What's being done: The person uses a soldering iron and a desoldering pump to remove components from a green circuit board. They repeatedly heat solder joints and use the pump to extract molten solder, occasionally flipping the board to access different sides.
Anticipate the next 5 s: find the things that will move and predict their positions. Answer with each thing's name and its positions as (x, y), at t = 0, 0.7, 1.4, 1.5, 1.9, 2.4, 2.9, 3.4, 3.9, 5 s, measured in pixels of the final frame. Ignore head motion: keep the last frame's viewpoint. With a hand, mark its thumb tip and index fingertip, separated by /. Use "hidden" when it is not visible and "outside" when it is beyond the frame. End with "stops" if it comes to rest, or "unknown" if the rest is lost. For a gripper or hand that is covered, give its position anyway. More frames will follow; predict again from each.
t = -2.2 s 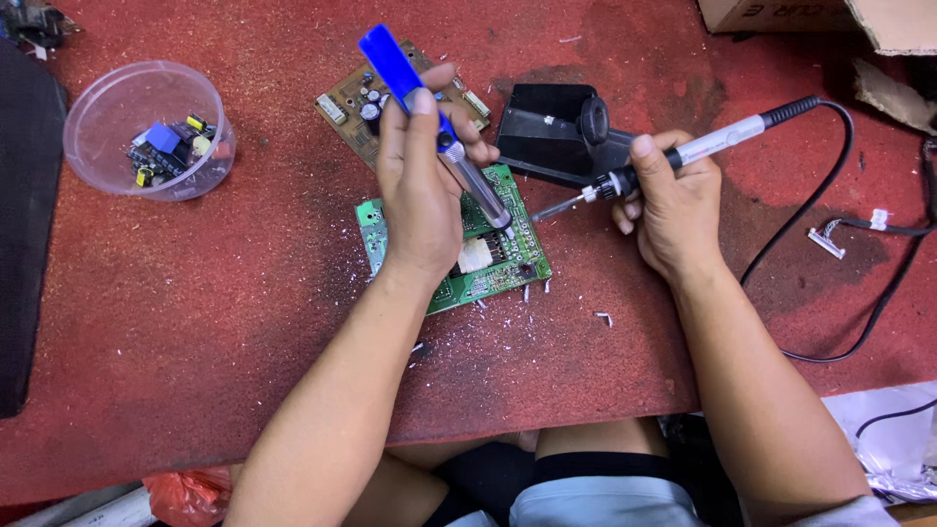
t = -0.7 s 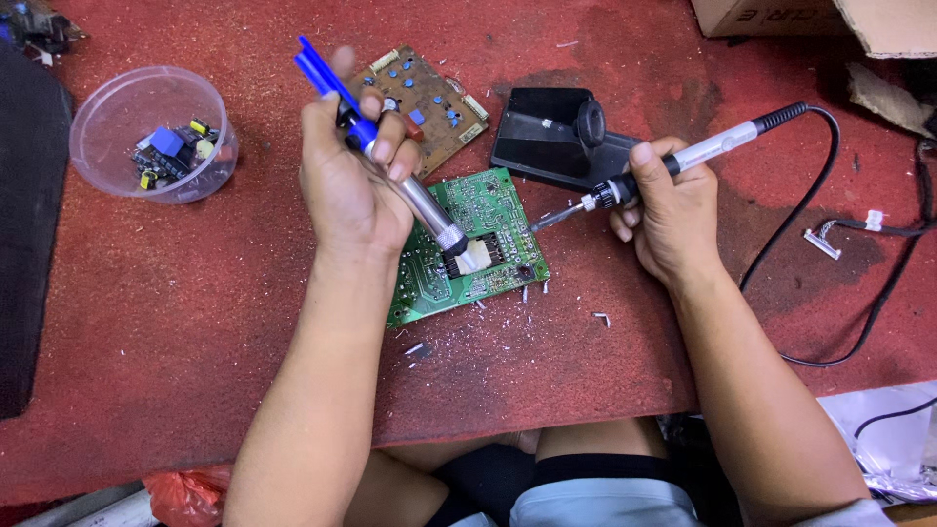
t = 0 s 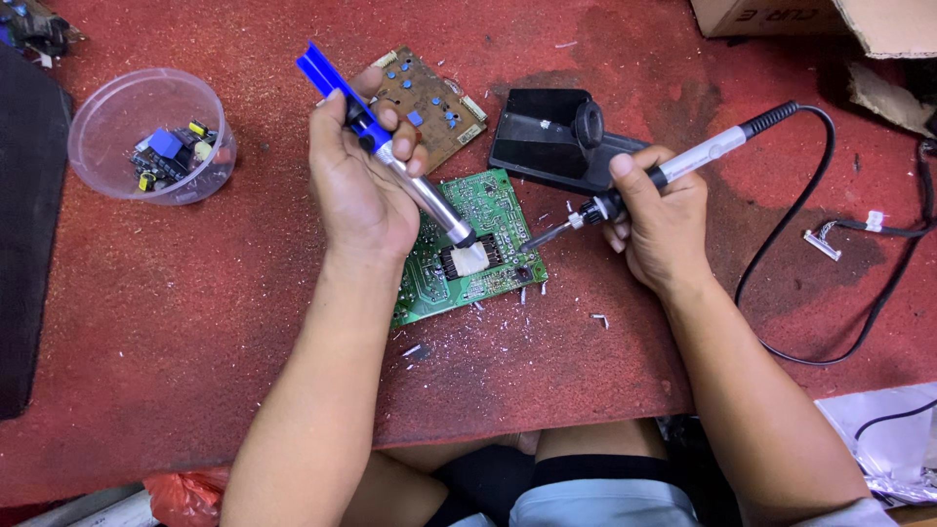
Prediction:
blue and silver desoldering pump: (382, 148) (395, 150) (395, 148) (395, 148) (394, 147) (440, 156) (469, 162) (482, 170) (531, 176) (411, 170)
soldering iron: (660, 176) (654, 171) (654, 170) (655, 170) (655, 170) (657, 170) (694, 159) (692, 160) (712, 155) (672, 166)
left hand: (336, 95)/(378, 80) (346, 96)/(392, 79) (349, 95)/(392, 76) (349, 95)/(393, 78) (347, 95)/(391, 77) (406, 114)/(448, 97) (454, 129)/(495, 106) (473, 146)/(514, 119) (551, 192)/(550, 122) (380, 114)/(373, 74)
right hand: (618, 158)/(624, 185) (611, 154)/(624, 183) (612, 154)/(623, 181) (614, 155)/(624, 183) (615, 153)/(625, 181) (616, 153)/(626, 181) (659, 136)/(663, 168) (656, 138)/(660, 169) (679, 129)/(681, 160) (632, 148)/(642, 177)

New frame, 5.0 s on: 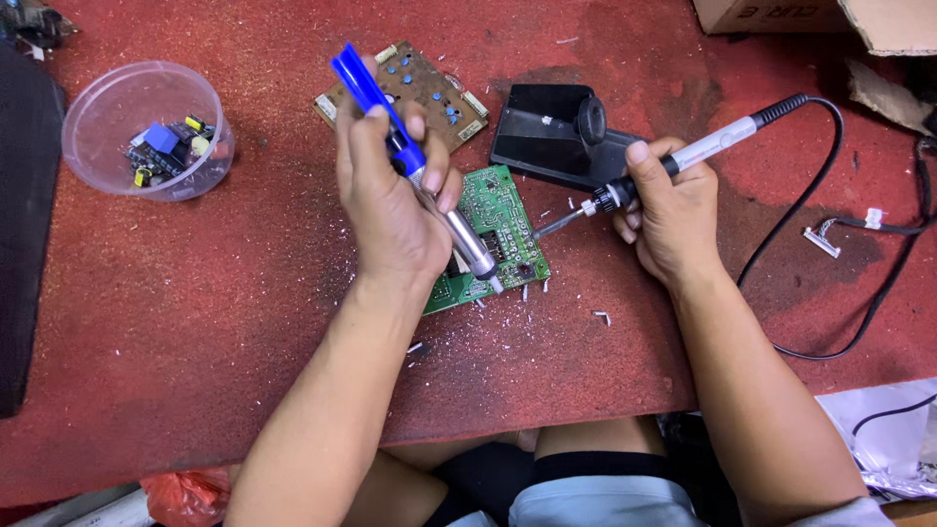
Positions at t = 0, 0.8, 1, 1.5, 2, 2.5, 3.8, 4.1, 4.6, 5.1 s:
blue and silver desoldering pump: (413, 167) (365, 143) (356, 138) (366, 136) (370, 137) (349, 132) (252, 134) (249, 137) (281, 143) (296, 149)
soldering iron: (674, 164) (647, 198) (599, 213) (556, 208) (555, 208) (584, 202) (606, 160) (593, 241) (535, 286) (536, 288)
left hand: (382, 110)/(375, 69) (303, 95)/(344, 70) (287, 96)/(322, 66) (287, 97)/(333, 58) (291, 97)/(338, 57) (262, 93)/(314, 57) (174, 93)/(246, 63) (181, 78)/(265, 75) (230, 83)/(316, 90) (247, 85)/(337, 98)
right hand: (633, 146)/(644, 175) (593, 203)/(597, 209) (542, 228)/(545, 229) (503, 224)/(505, 227) (505, 225)/(513, 226) (536, 220)/(543, 221) (563, 158)/(569, 166) (555, 217)/(563, 234) (487, 272)/(500, 276) (487, 273)/(499, 278)

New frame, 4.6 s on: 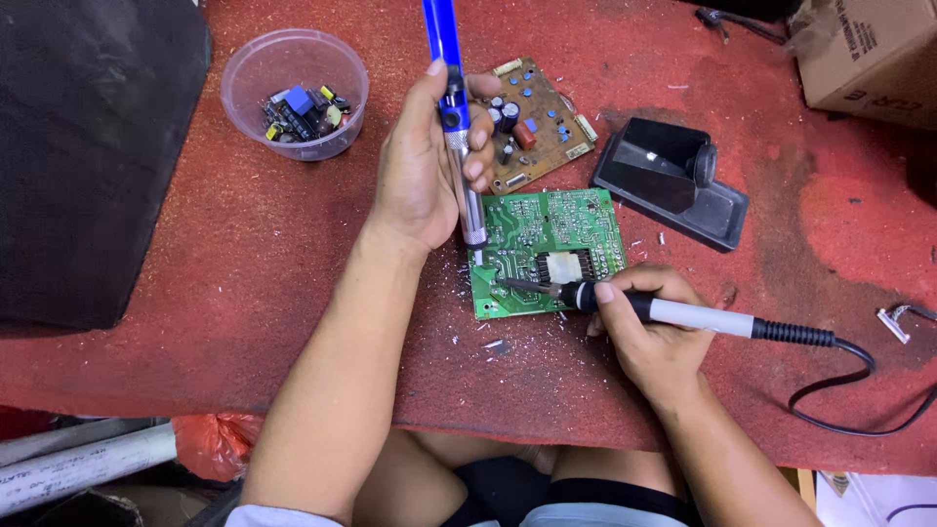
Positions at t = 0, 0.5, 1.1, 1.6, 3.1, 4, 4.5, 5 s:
blue and silver desoldering pump: (455, 129) (466, 137) (471, 141) (429, 144) (430, 161) (436, 163) stops
soldering iron: (649, 309) (650, 310) (650, 317) (615, 376) (653, 297) (648, 305) stops
left hand: (436, 66)/(498, 88) (450, 71)/(514, 98) (457, 74)/(515, 100) (404, 90)/(463, 99) (401, 112)/(464, 118) (407, 113)/(472, 120) stops
right hand: (601, 286)/(612, 293) (602, 287)/(612, 294) (600, 292)/(608, 303) (560, 357)/(576, 334) (608, 274)/(604, 279) (597, 281)/(601, 287) stops

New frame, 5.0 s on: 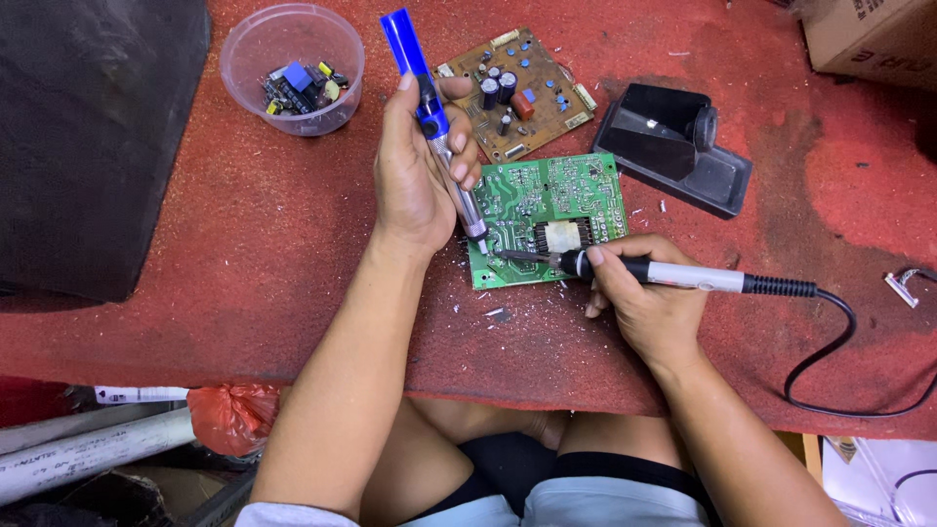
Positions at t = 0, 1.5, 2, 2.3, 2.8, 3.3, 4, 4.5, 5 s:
soldering iron: (647, 271) (626, 313) (629, 321) (632, 315) (637, 301) (641, 293) (650, 280) (650, 277) (651, 270)
left hand: (406, 81)/(468, 88) (417, 89)/(469, 95) (416, 89)/(468, 97) (417, 88)/(469, 96) (416, 88)/(471, 98) (417, 89)/(472, 99) stops
right hand: (594, 251)/(601, 259) (575, 287)/(581, 285) (576, 294)/(586, 291) (578, 286)/(588, 288) (582, 273)/(591, 273) (584, 270)/(591, 271) (598, 260)/(602, 260) (600, 254)/(604, 259) (602, 245)/(603, 253)

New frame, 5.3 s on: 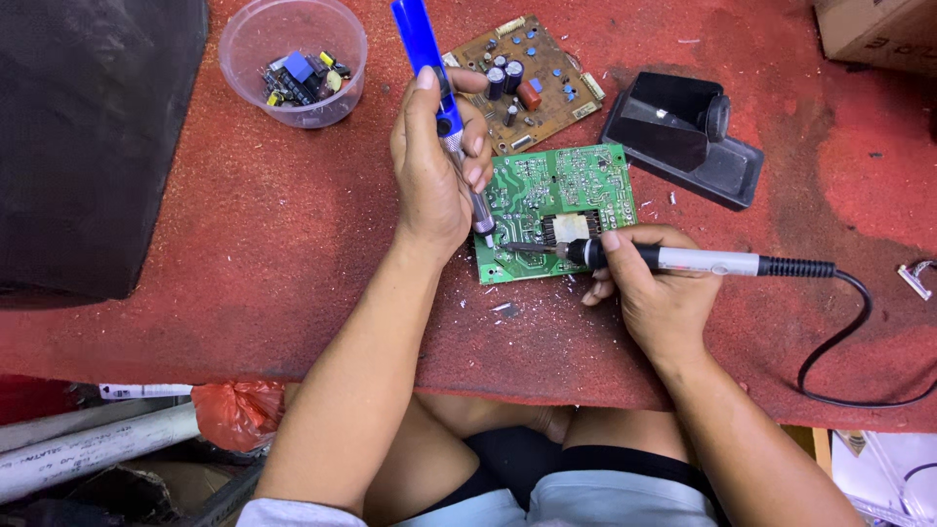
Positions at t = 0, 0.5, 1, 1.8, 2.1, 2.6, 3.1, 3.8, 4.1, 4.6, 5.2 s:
blue and silver desoldering pump: (448, 130) (433, 126) (443, 130) (516, 165) (453, 158) (365, 180) (355, 162) (359, 158) (362, 158) (375, 158) (385, 159)
soldering iron: (657, 258) (657, 256) (658, 258) (744, 246) (720, 251) (667, 263) (657, 263) (651, 268) (656, 267) (654, 260) (663, 263)
left hand: (426, 78)/(480, 87) (401, 78)/(466, 86) (407, 83)/(474, 94) (540, 188)/(545, 131) (483, 163)/(478, 115) (246, 137)/(361, 185) (302, 123)/(336, 114) (304, 122)/(351, 91) (311, 122)/(358, 95) (327, 125)/(380, 101) (339, 125)/(394, 106)
right hand: (608, 233)/(612, 243) (610, 230)/(612, 241) (609, 235)/(613, 242) (706, 209)/(698, 226) (677, 217)/(672, 228) (616, 241)/(620, 243) (602, 242)/(608, 239) (591, 252)/(599, 243) (598, 248)/(604, 242) (603, 238)/(605, 242) (615, 238)/(618, 245)

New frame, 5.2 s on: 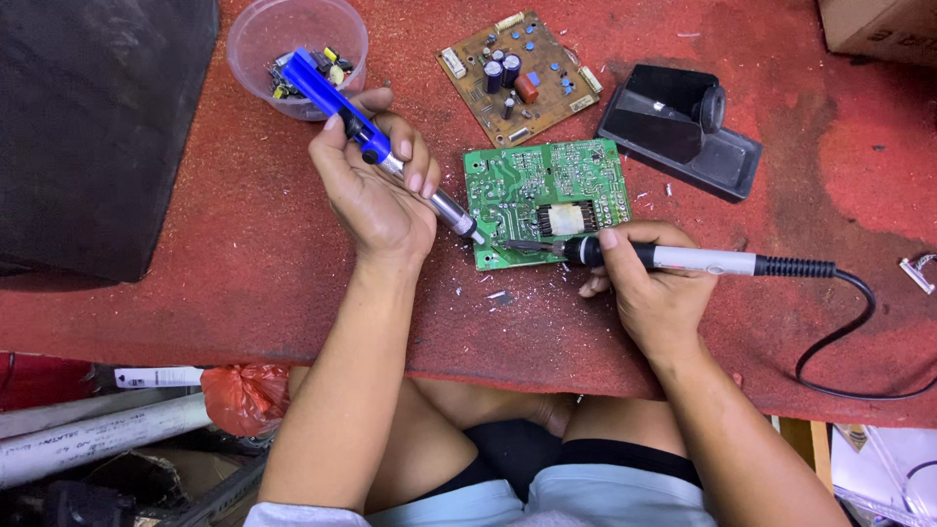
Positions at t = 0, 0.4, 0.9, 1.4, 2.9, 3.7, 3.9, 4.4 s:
right hand: (606, 232)/(609, 239) (596, 243)/(597, 247) (594, 246)/(593, 255) (592, 246)/(591, 255) (599, 239)/(608, 250) (602, 233)/(607, 244) (602, 228)/(606, 244) (592, 235)/(601, 242)

